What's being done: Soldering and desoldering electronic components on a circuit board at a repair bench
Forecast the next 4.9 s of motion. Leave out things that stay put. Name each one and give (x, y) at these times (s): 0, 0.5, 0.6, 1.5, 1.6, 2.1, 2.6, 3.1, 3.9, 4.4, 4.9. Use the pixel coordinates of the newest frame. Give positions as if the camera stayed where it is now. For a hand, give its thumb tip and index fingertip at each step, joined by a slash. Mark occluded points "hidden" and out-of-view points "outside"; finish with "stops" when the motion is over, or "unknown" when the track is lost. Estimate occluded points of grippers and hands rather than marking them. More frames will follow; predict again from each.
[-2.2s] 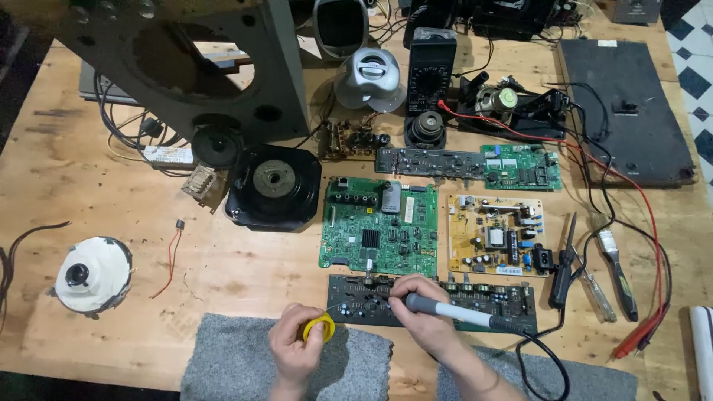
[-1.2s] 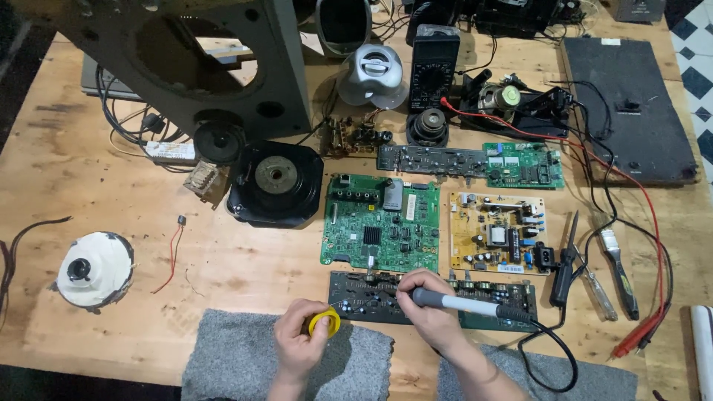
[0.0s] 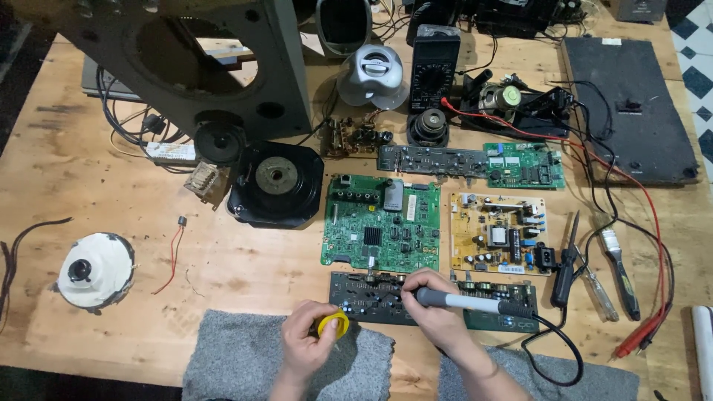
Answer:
yellow solder wire spool: (332, 325) (331, 322) (332, 322) (336, 323) (336, 323) (333, 322) (334, 323) (337, 326) (341, 325) stops
left hand: (337, 319)/(337, 312) (333, 316)/(333, 306) (334, 316)/(334, 306) (338, 317)/(338, 308) (339, 317)/(339, 307) (335, 316)/(335, 308) (335, 317)/(336, 308) (339, 320)/(340, 312) (345, 319)/(345, 311) stops

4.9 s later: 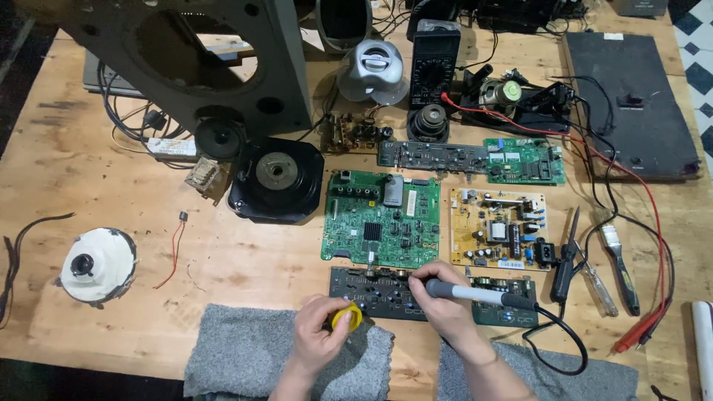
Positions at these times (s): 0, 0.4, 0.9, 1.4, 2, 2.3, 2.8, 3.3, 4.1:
yellow solder wire spool: (345, 319) (346, 318) (337, 325) (339, 331) (344, 328) stops
left hand: (350, 314)/(350, 306) (351, 315)/(350, 306) (341, 320)/(341, 315) (342, 327)/(343, 320) (348, 323)/(349, 315) stops

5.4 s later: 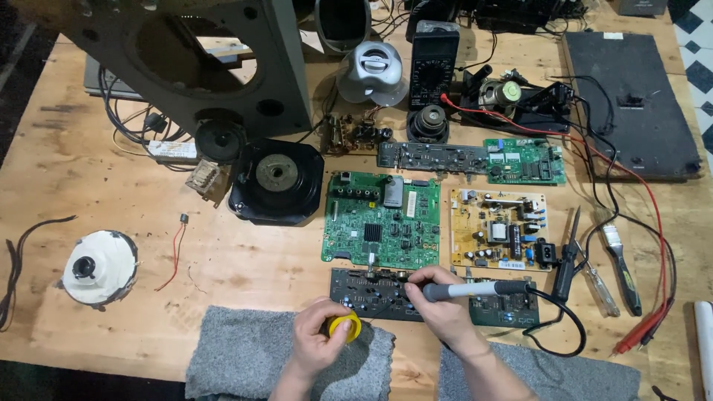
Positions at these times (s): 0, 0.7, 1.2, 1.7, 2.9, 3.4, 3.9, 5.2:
grey and white soldering iron: (460, 291) (462, 290) (465, 289) (475, 293) (501, 296) (483, 295) (476, 296) (465, 304)
yellow solder wire spool: (344, 327) (344, 328) (343, 327) (329, 320) (323, 330) (336, 325) (327, 320) (331, 317)
left hand: (348, 322)/(349, 314) (348, 322)/(349, 315) (347, 322)/(348, 315) (328, 315)/(330, 306) (322, 328)/(322, 321) (341, 326)/(342, 319) (328, 318)/(330, 314) (335, 318)/(335, 314)
right hand: (406, 285)/(409, 283) (406, 285)/(408, 283) (408, 284)/(412, 284) (413, 282)/(417, 280) (440, 292)/(441, 296) (422, 290)/(424, 285) (416, 290)/(420, 287) (404, 291)/(410, 294)

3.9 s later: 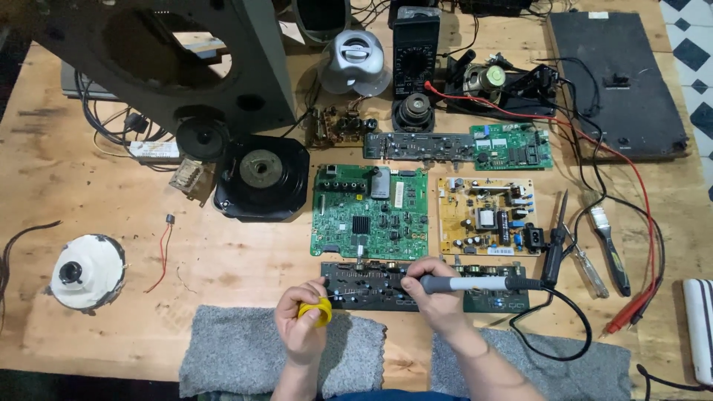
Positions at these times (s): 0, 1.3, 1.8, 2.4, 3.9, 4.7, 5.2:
yellow solder wire spool: (315, 313) (320, 309) (320, 308) (323, 311) (329, 315) (327, 332) (338, 329)
left hand: (316, 311)/(318, 306) (325, 310)/(324, 306) (327, 310)/(325, 307) (329, 315)/(328, 314) (335, 316)/(333, 315) (335, 339)/(334, 340) (345, 334)/(342, 337)

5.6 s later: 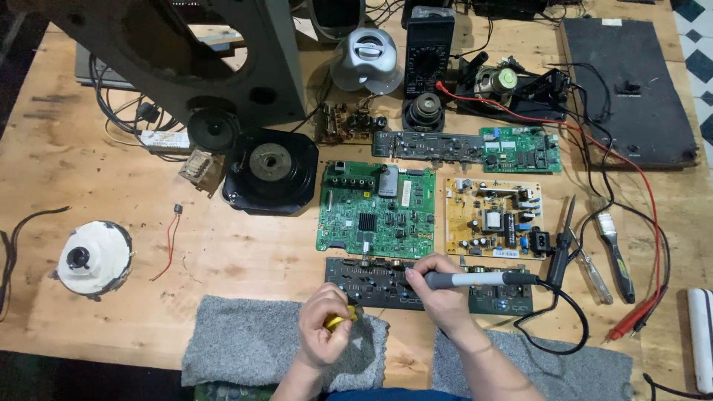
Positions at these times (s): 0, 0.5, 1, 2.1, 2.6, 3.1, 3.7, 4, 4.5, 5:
grey and white soldering iron: (465, 278) (467, 279) (464, 280) (459, 286) (453, 286) stops
yellow solder wire spool: (340, 317) (337, 318) (333, 318) (332, 320) (330, 318) (330, 317) (331, 318) (327, 318) (324, 313) (325, 312)
left hand: (347, 322)/(345, 323) (346, 322)/(345, 323) (342, 323)/(340, 322) (340, 325)/(338, 324) (339, 322)/(337, 320) (340, 321)/(336, 320) (340, 322)/(339, 320) (335, 320)/(332, 320) (330, 314)/(329, 314) (331, 315)/(331, 314)
right hand: (406, 270)/(413, 279) (407, 271)/(413, 279) (405, 273)/(412, 279) (401, 282)/(409, 289) (398, 282)/(408, 290) (399, 283)/(408, 289) (397, 284)/(407, 291) (398, 284)/(408, 291) (398, 286)/(405, 289) (394, 284)/(402, 289)

